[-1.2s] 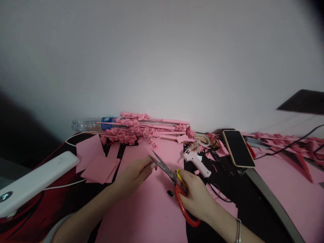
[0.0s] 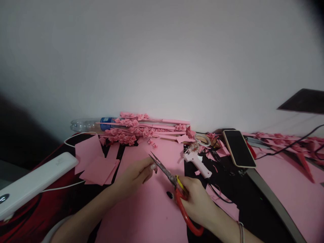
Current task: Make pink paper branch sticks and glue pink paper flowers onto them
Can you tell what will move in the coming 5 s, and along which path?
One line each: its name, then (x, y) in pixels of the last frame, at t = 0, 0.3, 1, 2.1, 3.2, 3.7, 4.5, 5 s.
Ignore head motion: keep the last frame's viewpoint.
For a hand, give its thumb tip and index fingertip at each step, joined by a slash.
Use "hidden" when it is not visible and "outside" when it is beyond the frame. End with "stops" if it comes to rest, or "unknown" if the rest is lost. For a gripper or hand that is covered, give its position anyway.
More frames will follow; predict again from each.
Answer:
red and yellow scissors: (178, 187) (178, 186) (183, 175) (215, 146) (217, 152) stops
pink paper stick: (152, 164) (152, 163) (149, 157) (119, 141) (108, 149) stops
large pink paper sheets: (152, 199) (152, 199) (152, 199) (152, 199) (152, 199) (160, 182) (163, 187) (164, 172)
left hand: (155, 164)/(150, 175) (155, 163)/(150, 175) (149, 158)/(150, 167) (123, 141)/(129, 138) unknown
right hand: (173, 193)/(183, 196) (174, 193)/(184, 197) (183, 184)/(185, 179) (218, 150)/(217, 148) (192, 166)/(188, 161) (175, 176)/(174, 160) (175, 177)/(175, 182) (181, 166)/(179, 174)

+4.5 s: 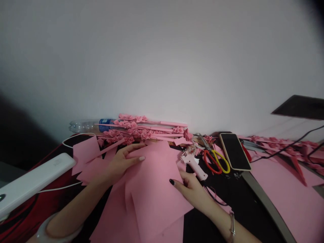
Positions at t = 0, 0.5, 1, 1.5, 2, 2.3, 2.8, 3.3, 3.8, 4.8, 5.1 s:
large pink paper sheets: (158, 188) (160, 174) (157, 179) (152, 168) (159, 175) (160, 167) (169, 155) (166, 162) (165, 162) (156, 194) (156, 193)
white hot glue gun: (193, 163) (193, 163) (193, 163) (193, 163) (193, 163) (193, 163) (193, 163) (193, 163) (193, 163) (191, 159) (196, 152)
left hand: (145, 156)/(145, 145) (146, 159)/(150, 158) (145, 155)/(149, 155) (138, 146)/(138, 142) (145, 153)/(147, 154) (151, 160)/(155, 158) (152, 162)/(157, 154) (152, 163)/(153, 165) (151, 161)/(150, 169) (142, 159)/(147, 156) (143, 158)/(147, 155)
right hand: (171, 179)/(172, 184) (178, 168)/(175, 176) (173, 174)/(180, 186) (182, 169)/(173, 170) (176, 171)/(170, 171) (177, 173)/(172, 168) (183, 170)/(182, 174) (185, 171)/(183, 175) (182, 170)/(186, 182) (192, 164)/(194, 156) (199, 158)/(201, 149)

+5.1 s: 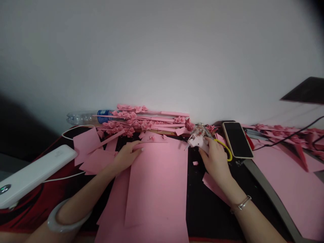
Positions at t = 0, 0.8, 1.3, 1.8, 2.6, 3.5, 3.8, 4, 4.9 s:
large pink paper sheets: (158, 181) (162, 192) (170, 186) (172, 183) (165, 197) (162, 201) stops
left hand: (144, 148)/(148, 146) (153, 158)/(155, 155) (145, 156)/(150, 144) (153, 172)/(153, 139) (150, 153)/(152, 152) (152, 155)/(156, 159) (152, 158)/(157, 160) (156, 161)/(163, 159) (155, 165)/(163, 159)
right hand: (201, 148)/(203, 138) (177, 163)/(179, 166) (185, 158)/(183, 159) (185, 154)/(185, 159) (187, 159)/(183, 155) (179, 160)/(173, 157) (176, 161)/(171, 161) (176, 161)/(168, 158) (179, 165)/(167, 155)

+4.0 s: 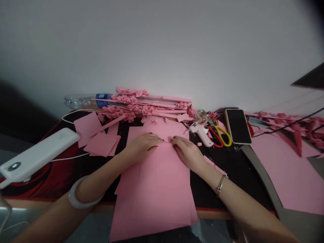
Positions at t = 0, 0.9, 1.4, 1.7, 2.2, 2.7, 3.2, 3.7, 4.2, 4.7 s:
large pink paper sheets: (164, 180) (163, 180) (163, 180) (163, 181) (163, 180) (164, 181) (164, 181) (164, 181) (162, 183) (160, 186)
left hand: (157, 145)/(165, 143) (156, 148)/(164, 143) (153, 154)/(163, 144) (153, 154)/(164, 144) (151, 156)/(163, 145) (152, 155)/(163, 145) (149, 155)/(155, 144) (152, 143)/(151, 149) (152, 142)/(148, 148) (153, 143)/(155, 146)
right hand: (177, 145)/(170, 142) (179, 148)/(168, 140) (171, 154)/(167, 141) (171, 153)/(167, 141) (171, 154)/(166, 142) (172, 154)/(167, 143) (179, 154)/(177, 146) (183, 143)/(182, 147) (179, 147)/(178, 149) (178, 150)/(178, 151)

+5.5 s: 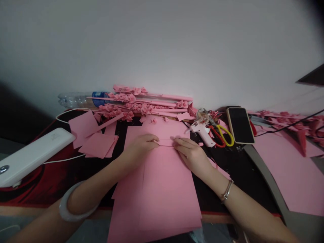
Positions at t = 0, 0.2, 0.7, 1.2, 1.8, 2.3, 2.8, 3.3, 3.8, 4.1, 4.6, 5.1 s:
left hand: (156, 144)/(159, 149) (155, 150)/(160, 152) (156, 162)/(166, 148) (151, 157)/(153, 150) (150, 146)/(152, 149) (154, 144)/(156, 148) (155, 144)/(158, 149) (156, 160)/(166, 148) (151, 160)/(155, 147) (152, 150)/(151, 155) (153, 143)/(153, 148) (151, 145)/(156, 151)
right hand: (177, 148)/(172, 148) (179, 152)/(173, 146) (167, 163)/(164, 148) (185, 152)/(180, 149) (184, 148)/(180, 148) (184, 150)/(181, 149) (182, 147)/(177, 149) (174, 160)/(169, 146) (181, 154)/(178, 145) (183, 147)/(182, 150) (184, 149)/(182, 150) (184, 149)/(180, 154)

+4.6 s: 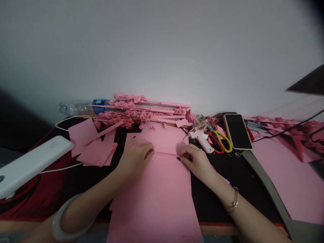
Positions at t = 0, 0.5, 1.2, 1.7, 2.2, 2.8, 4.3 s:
left hand: (152, 151)/(152, 156) (150, 153)/(155, 158) (152, 152)/(155, 154) (153, 151)/(155, 155) (153, 151)/(157, 156) (157, 162)/(165, 158) (152, 152)/(155, 154)
right hand: (183, 156)/(180, 158) (183, 156)/(179, 161) (182, 156)/(179, 156) (183, 159)/(178, 158) (181, 156)/(176, 158) (171, 166)/(166, 155) (184, 157)/(178, 156)

